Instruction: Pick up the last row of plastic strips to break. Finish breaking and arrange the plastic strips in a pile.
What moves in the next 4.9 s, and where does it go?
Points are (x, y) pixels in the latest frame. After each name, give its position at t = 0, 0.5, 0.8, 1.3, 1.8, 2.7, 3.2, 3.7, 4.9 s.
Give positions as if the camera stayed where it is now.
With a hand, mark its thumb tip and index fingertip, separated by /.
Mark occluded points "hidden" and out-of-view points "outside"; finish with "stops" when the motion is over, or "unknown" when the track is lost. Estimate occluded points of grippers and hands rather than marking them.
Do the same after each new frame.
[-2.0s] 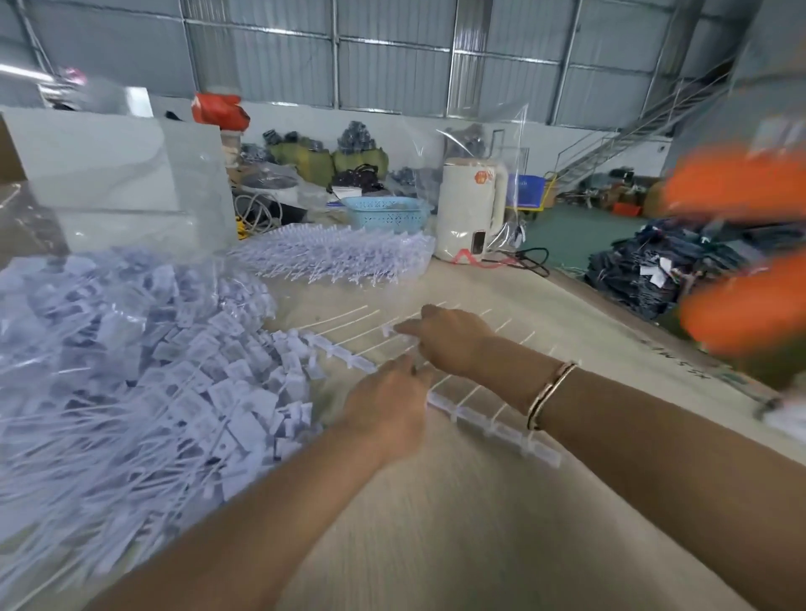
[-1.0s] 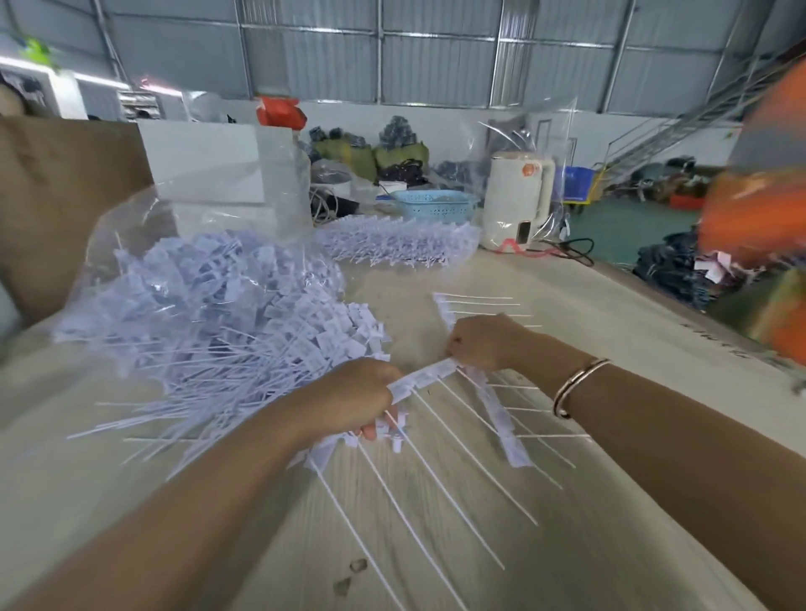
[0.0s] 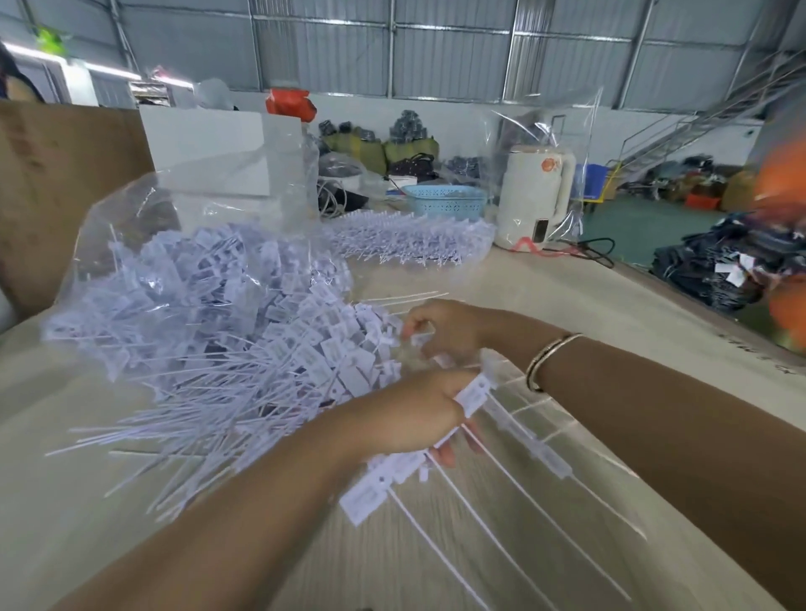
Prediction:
row of white plastic tag strips: (435, 435) (436, 441) (421, 375) (436, 406) (439, 387) (477, 421) (450, 463) (475, 436) (561, 387)
row of white plastic tag strips: (491, 401) (467, 317) (478, 379) (488, 333) (505, 328) (608, 319) stops
pile of loose white plastic tags: (296, 375) (296, 375) (296, 375) (296, 375) (296, 375) (326, 403) (316, 381) (382, 347) (378, 329)
left hand: (458, 412)/(497, 401) (449, 425)/(492, 417) (428, 375)/(439, 372) (450, 400)/(474, 384) (442, 389)/(461, 375) (376, 363)/(398, 333) (285, 455)/(254, 319) (369, 411)/(347, 321) (383, 358)/(386, 312)
right hand: (424, 349)/(405, 334) (468, 291)/(462, 285) (458, 338)/(455, 345) (483, 336)/(488, 332) (474, 344)/(462, 322) (459, 387)/(452, 411) (401, 435)/(410, 429) (415, 422)/(403, 379) (535, 362)/(507, 347)

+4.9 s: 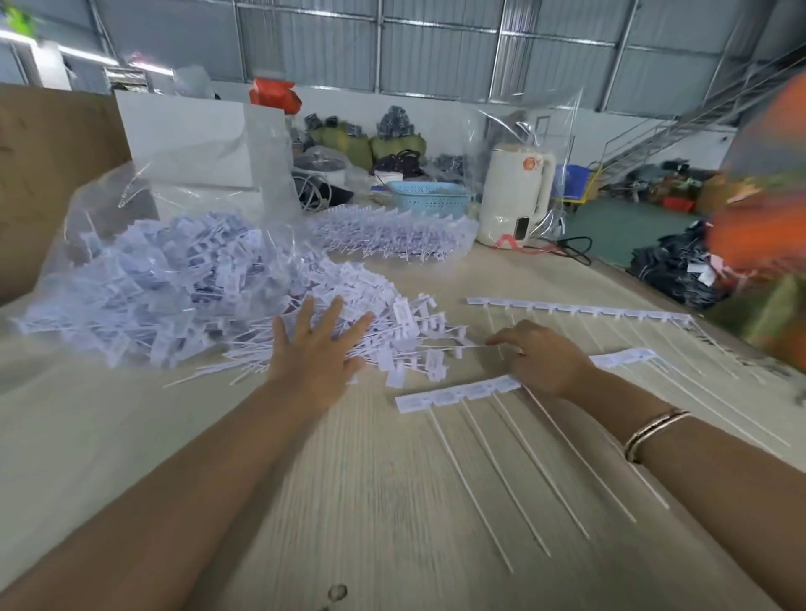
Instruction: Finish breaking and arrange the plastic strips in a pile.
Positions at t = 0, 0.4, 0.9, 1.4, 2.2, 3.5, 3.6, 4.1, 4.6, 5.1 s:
row of white plastic tag strips: (535, 378) (533, 385) (472, 395) (476, 377) (441, 401) (500, 390) (498, 391) (530, 394) (493, 393) (480, 398)
pile of loose white plastic tags: (359, 321) (357, 318) (375, 314) (387, 314) (377, 318) stops
small bunch of white plastic tags: hidden hidden hidden hidden hidden hidden hidden (351, 414) (341, 443) (341, 443)
left hand: (364, 350)/(367, 305) (390, 359)/(375, 298) (359, 336)/(330, 300) (374, 322)/(373, 290) (396, 418)/(408, 399) (357, 400)/(350, 421) (362, 400)/(348, 421) (367, 416)/(345, 430) (367, 388)/(362, 407) (371, 406)/(352, 424)
right hand: (511, 354)/(485, 340) (519, 362)/(482, 342) (444, 364)/(421, 364) (458, 345)/(441, 354) (524, 260)/(524, 275) (385, 404)/(382, 377) (382, 410)/(380, 382) (411, 376)/(405, 370) (369, 419)/(371, 375) (378, 420)/(377, 404)

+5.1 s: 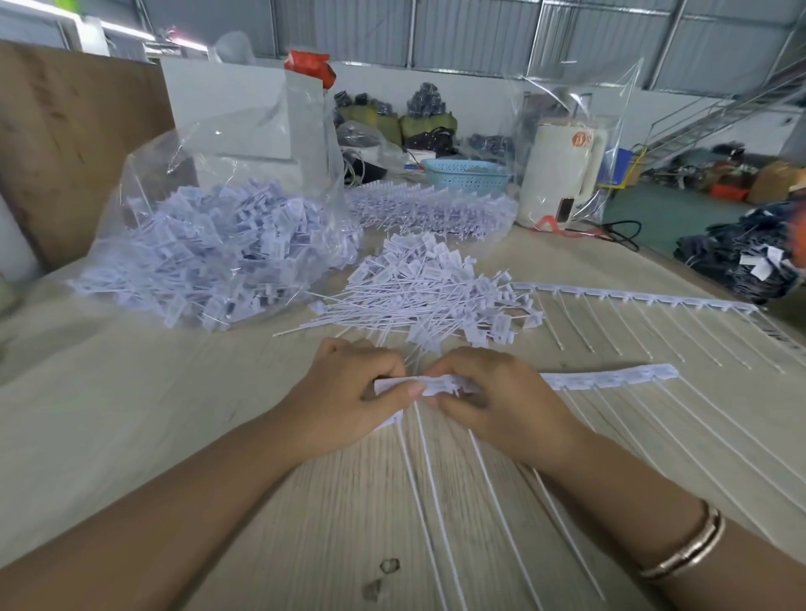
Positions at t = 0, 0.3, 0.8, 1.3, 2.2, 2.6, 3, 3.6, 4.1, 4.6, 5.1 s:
row of white plastic tag strips: (535, 380) (536, 384) (574, 383) (542, 387) (526, 380) (519, 384) (548, 382) (540, 383) (523, 384) (527, 387) (513, 385)
left hand: (420, 382)/(396, 400) (423, 380)/(407, 390) (410, 371)/(396, 390) (424, 378)/(418, 396) (419, 380)/(402, 397) (422, 378)/(401, 394) (415, 383)/(396, 396) (407, 359)/(398, 374) (409, 366)/(393, 394) (413, 374)/(396, 395) (423, 381)/(401, 407)
right hand: (423, 397)/(422, 381) (427, 378)/(421, 386) (443, 383)/(438, 372) (409, 399)/(415, 360) (420, 386)/(417, 379) (421, 380)/(420, 392) (427, 384)/(421, 360) (419, 392)/(433, 377) (428, 385)/(423, 339) (447, 396)/(435, 339) (421, 403)/(423, 381)

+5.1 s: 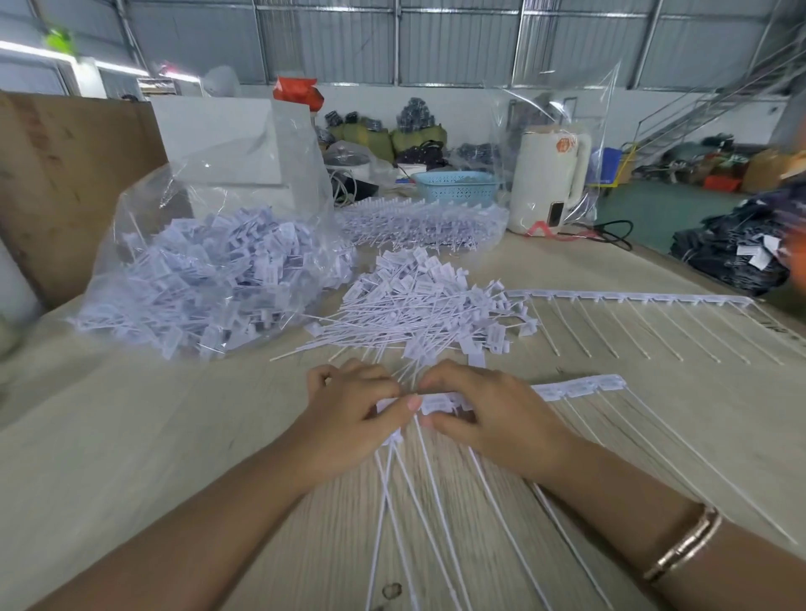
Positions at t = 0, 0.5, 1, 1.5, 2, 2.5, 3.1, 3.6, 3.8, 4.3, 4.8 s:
row of white plastic tag strips: (506, 396) (506, 396) (509, 400) (535, 395) (514, 394) (507, 395) (505, 389) (512, 388) (493, 391) (492, 390) (553, 377)
small bunch of white plastic tags: (390, 438) (390, 438) (390, 438) (387, 431) (385, 444) (385, 444) (374, 437) (366, 422) (375, 461) (375, 461) (367, 426)
left hand: (417, 397)/(398, 424) (418, 402)/(405, 423) (419, 401)/(408, 411) (411, 398)/(399, 405) (419, 399)/(408, 416) (409, 396)/(396, 417) (401, 386)/(395, 414) (383, 365)/(394, 379) (423, 400)/(405, 415) (424, 404)/(407, 419) (393, 378)/(375, 402)
right hand: (417, 419)/(418, 396) (416, 417)/(415, 399) (423, 396)/(416, 408) (424, 408)/(427, 380) (404, 422)/(405, 370) (428, 405)/(410, 380) (436, 403)/(433, 390) (444, 399)/(443, 388) (427, 411)/(427, 397) (427, 416)/(426, 397) (476, 362)/(461, 359)

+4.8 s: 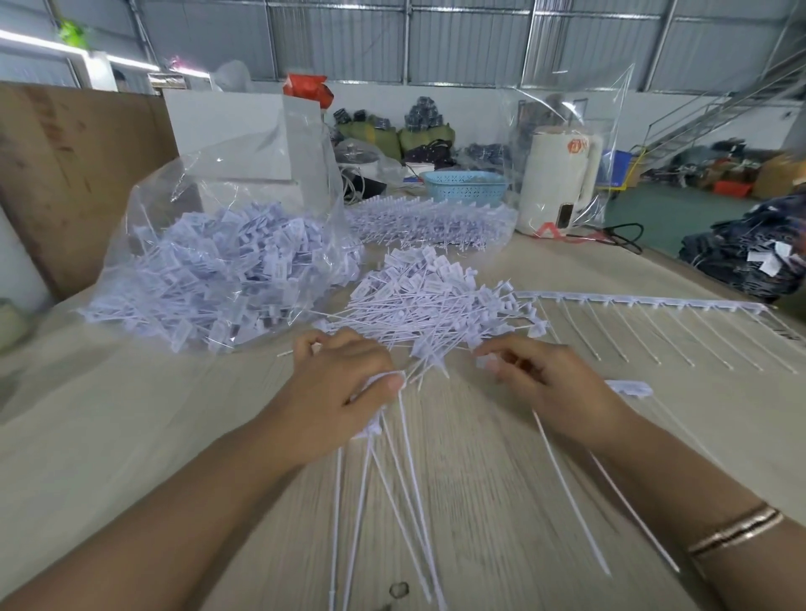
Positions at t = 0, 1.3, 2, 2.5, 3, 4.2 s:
row of white plastic tag strips: (564, 378) (548, 389) (521, 398) (487, 396) (476, 398) (475, 392)
small bunch of white plastic tags: (375, 422) (428, 241) hidden hidden hidden hidden
left hand: (402, 375)/(384, 399) (378, 252)/(389, 264) (446, 384)/(424, 411) (423, 401)/(402, 423) (430, 401)/(401, 420) (400, 382)/(393, 409)
right hand: (486, 361)/(471, 358) (453, 390)/(445, 373) (417, 419)/(418, 366) (436, 415)/(435, 399) (431, 394)/(427, 408) (436, 408)/(423, 368)

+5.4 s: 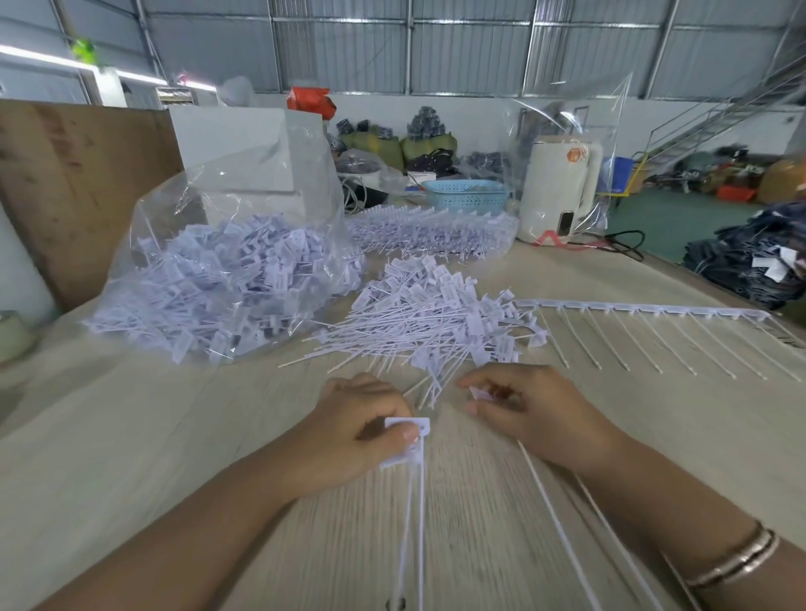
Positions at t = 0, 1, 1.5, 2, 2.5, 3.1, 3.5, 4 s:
row of white plastic tag strips: (535, 409) (463, 415) (464, 409) (482, 399) (448, 405) (443, 408) (439, 416) (492, 383)
left hand: (421, 430)/(407, 438) (412, 404)/(401, 427) (423, 403)/(419, 419) (421, 403)/(415, 408) (421, 400)/(405, 429) (430, 409)/(410, 427) (435, 423)/(414, 431) (406, 392)/(391, 418)
right hand: (462, 405)/(451, 384) (440, 428)/(442, 414) (439, 402)/(427, 406) (449, 410)/(444, 392) (427, 423)/(426, 390) (432, 415)/(422, 403) (438, 406)/(452, 433) (479, 372)/(460, 371)

